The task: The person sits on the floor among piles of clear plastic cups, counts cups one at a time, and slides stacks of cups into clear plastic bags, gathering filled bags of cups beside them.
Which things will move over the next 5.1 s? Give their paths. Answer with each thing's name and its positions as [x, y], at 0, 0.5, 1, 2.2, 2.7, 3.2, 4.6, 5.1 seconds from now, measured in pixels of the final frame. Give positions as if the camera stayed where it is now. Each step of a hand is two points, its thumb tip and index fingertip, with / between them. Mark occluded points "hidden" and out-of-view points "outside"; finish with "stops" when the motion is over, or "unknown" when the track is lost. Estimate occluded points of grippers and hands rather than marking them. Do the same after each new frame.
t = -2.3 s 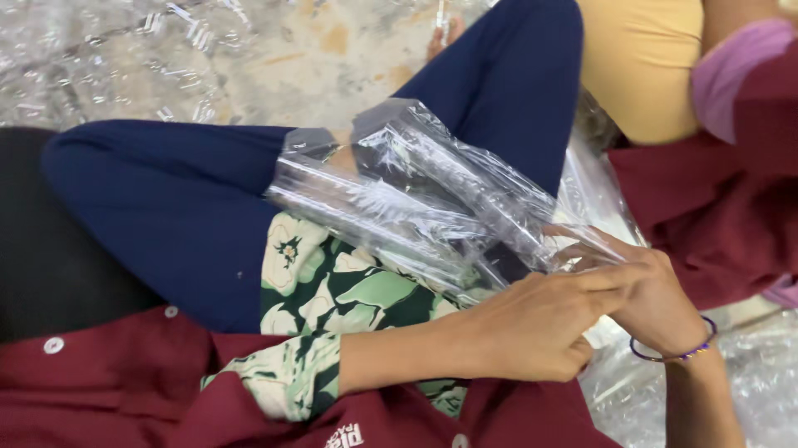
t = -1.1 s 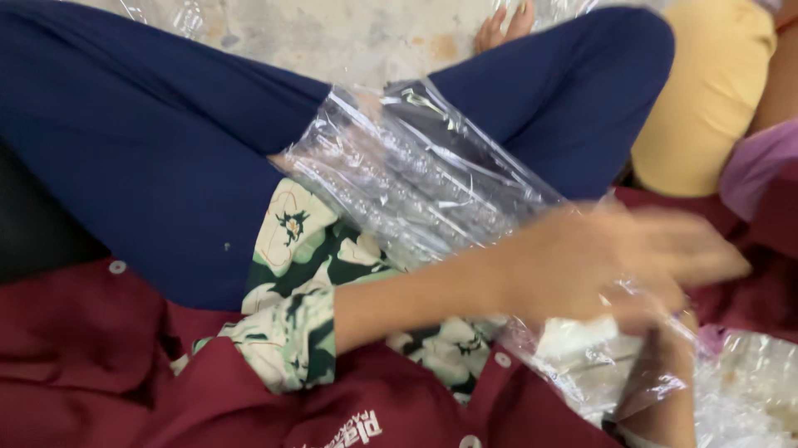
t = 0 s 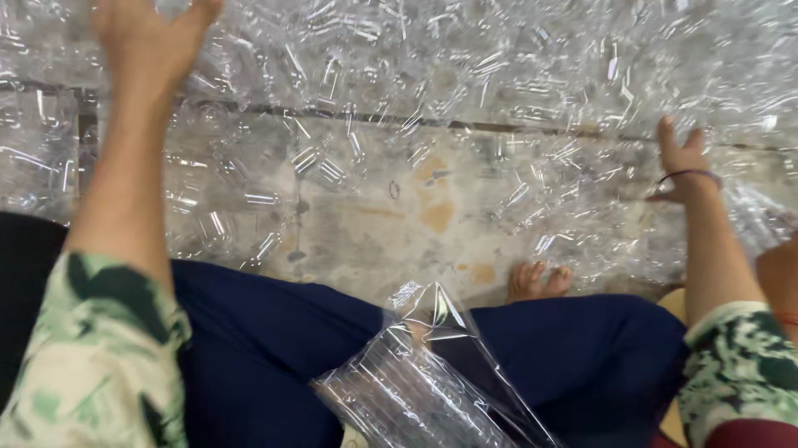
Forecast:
long stack of clear plastic cups: hidden hidden hidden hidden hidden hidden [395, 309] [431, 377]
right hand: [662, 118]/[700, 127] [574, 62]/[590, 38] [482, 167]/[482, 110] unknown

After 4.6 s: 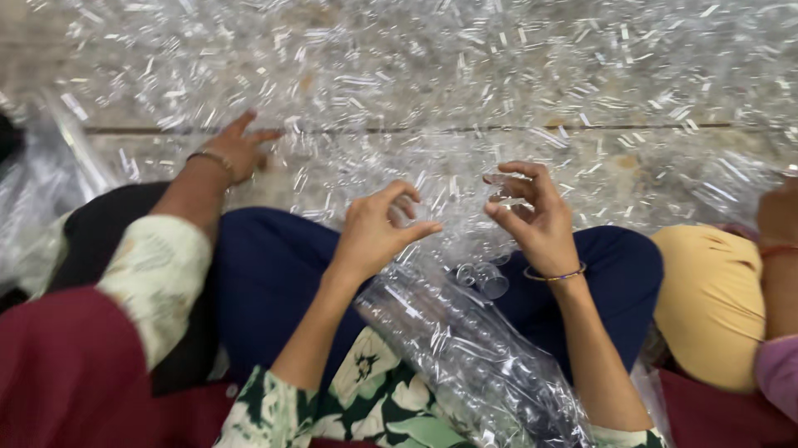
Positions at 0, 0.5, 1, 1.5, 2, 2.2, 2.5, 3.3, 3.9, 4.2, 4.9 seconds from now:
long stack of clear plastic cups: [401, 214] [429, 256] [383, 237] [365, 240] [358, 240] [366, 243] [362, 242] [363, 224] [385, 224] [423, 232] [352, 214]
left hand: [437, 231]/[413, 200] [447, 278]/[442, 251] [413, 253]/[394, 237] [377, 251]/[361, 235] [379, 247]/[353, 226] [387, 256]/[366, 228] [384, 263]/[374, 230] [400, 239]/[384, 204] [426, 241]/[419, 195] [455, 255]/[443, 204] [384, 221]/[360, 188]
right hand: [487, 208]/[506, 164] [443, 239]/[443, 225] [406, 202]/[391, 174] [397, 224]/[382, 186] [414, 279]/[382, 251] [417, 260]/[408, 220] [412, 255]/[409, 212] [414, 234]/[412, 221] [427, 231]/[403, 220] [471, 194]/[459, 213] [459, 256]/[453, 209]

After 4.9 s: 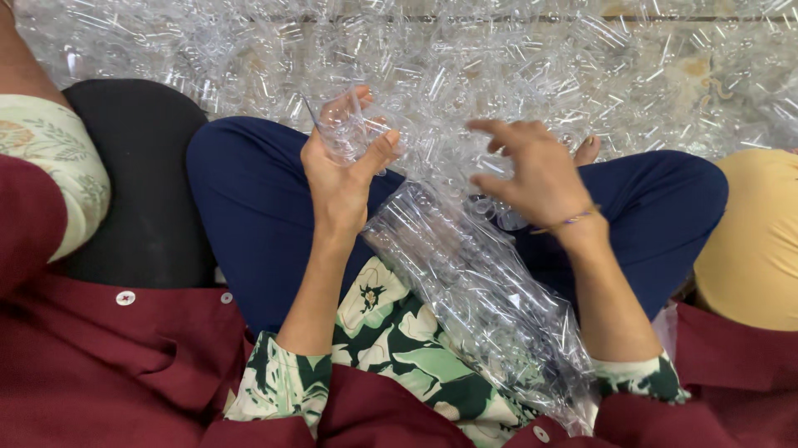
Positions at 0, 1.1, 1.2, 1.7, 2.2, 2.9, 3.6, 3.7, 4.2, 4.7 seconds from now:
long stack of clear plastic cups: [355, 127] [517, 128] [488, 139] [440, 113] [354, 88] [360, 95] [319, 97] [322, 99] [301, 104] [290, 100]
short stack of clear plastic cups: hidden hidden hidden hidden [444, 149] [440, 149] [438, 156] [443, 147] [428, 143] [426, 135]
left hand: [393, 137]/[365, 94] [456, 190]/[450, 131] [465, 195]/[456, 142] [448, 176]/[433, 152] [420, 160]/[414, 141] [419, 160]/[407, 141] [394, 151]/[386, 138] [397, 154]/[389, 139] [379, 148]/[370, 135] [371, 149]/[359, 136]
right hand: [478, 180]/[476, 123] [583, 116]/[631, 34] [527, 137]/[582, 48] [542, 195]/[551, 160] [483, 205]/[493, 171] [535, 176]/[543, 177] [479, 179]/[477, 152] [497, 159]/[501, 140] [466, 167]/[463, 138] [469, 107]/[470, 93]

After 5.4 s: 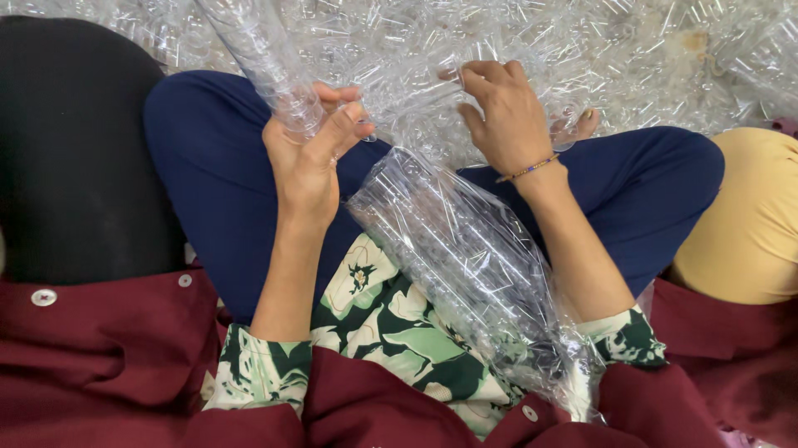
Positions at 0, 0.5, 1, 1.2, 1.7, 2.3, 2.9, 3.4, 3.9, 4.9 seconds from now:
long stack of clear plastic cups: [259, 60] [280, 62] [269, 46] [270, 46] [271, 47] [341, 32] [252, 86] [260, 87] [270, 50] [350, 30]
short stack of clear plastic cups: [418, 100] [444, 82] [457, 97] [460, 99] [462, 100] [463, 60] [351, 86] [350, 80] [384, 81] [477, 100]
left hand: [350, 108]/[340, 95] [363, 113]/[353, 100] [371, 119]/[363, 108] [371, 121]/[362, 110] [372, 122]/[361, 109] [395, 87]/[395, 79] [308, 101]/[301, 91] [308, 101]/[297, 90] [354, 112]/[341, 103] [410, 108]/[409, 102]
right hand: [467, 110]/[461, 84] [524, 67]/[525, 62] [530, 88]/[530, 86] [560, 87]/[531, 91] [544, 100]/[528, 99] [531, 75]/[526, 31] [489, 245]/[530, 192] [609, 326]/[635, 320] [563, 372]/[564, 368] [562, 70]/[547, 69]

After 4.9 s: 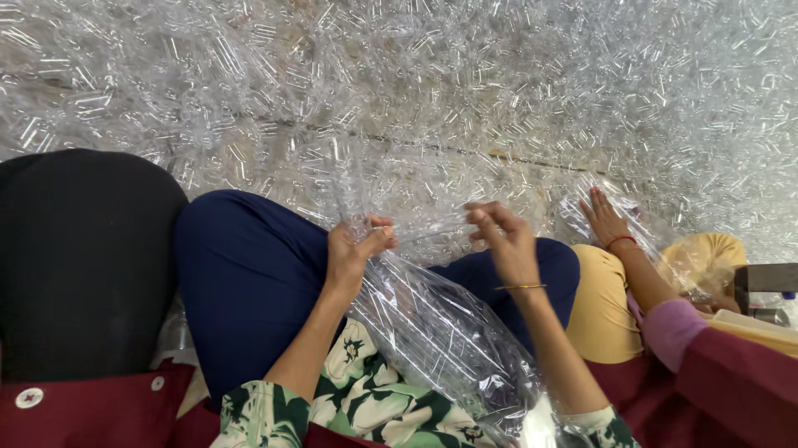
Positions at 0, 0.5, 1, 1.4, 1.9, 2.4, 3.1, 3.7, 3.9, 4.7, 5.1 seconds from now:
clear plastic bag of stacked cups: [443, 342] [443, 342] [443, 342] [443, 342] [453, 359] [479, 382] [448, 358] [476, 353] [475, 339] [468, 325] [469, 315]
long stack of clear plastic cups: [345, 180] [463, 207] [479, 250] [587, 293] [526, 427] [539, 447] [512, 441] [507, 351] [507, 332] hidden hidden
left hand: [385, 231]/[382, 227] [399, 259]/[380, 225] [416, 291]/[408, 245] [533, 377]/[556, 345] [518, 411]/[528, 407] [555, 391]/[571, 395] [472, 404]/[492, 355] outside/[631, 444] outside/[632, 418] [453, 268]/[455, 227] [437, 264]/[439, 227]
right hand: [481, 214]/[471, 212] [516, 185]/[562, 156] [523, 284]/[574, 211] [553, 353]/[584, 311] outside/[581, 442] outside outside/[560, 446] outside/[551, 427] [561, 410]/[553, 385] [608, 273]/[599, 242] [674, 185]/[655, 154]

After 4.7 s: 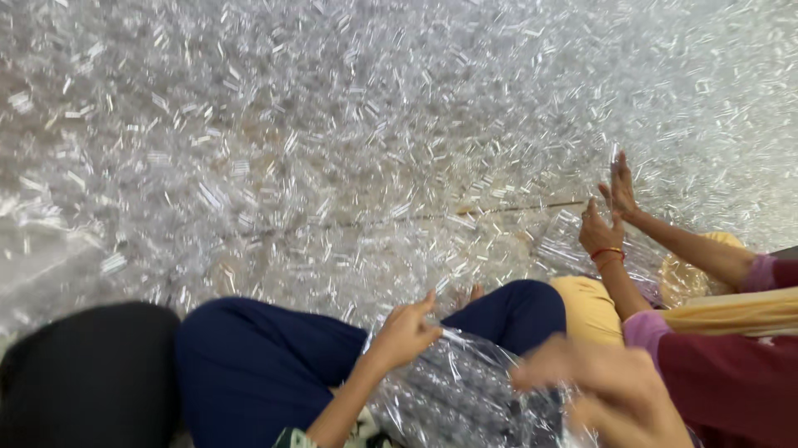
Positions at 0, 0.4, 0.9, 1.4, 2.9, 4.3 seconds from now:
clear plastic bag of stacked cups: [468, 386] [463, 373] [449, 392] [451, 407] [424, 402] [424, 402]
small stack of clear plastic cups: hidden hidden hidden hidden [328, 281] [307, 284]
left hand: [440, 330]/[435, 290] [426, 329]/[422, 292] [412, 328]/[414, 296] [406, 333]/[405, 327] [343, 285]/[328, 263] [318, 287]/[310, 272]
right hand: [567, 304]/[554, 276] [634, 201]/[605, 178] [593, 223]/[606, 207] [615, 243]/[631, 223] [368, 263]/[369, 258] [348, 272]/[338, 249]

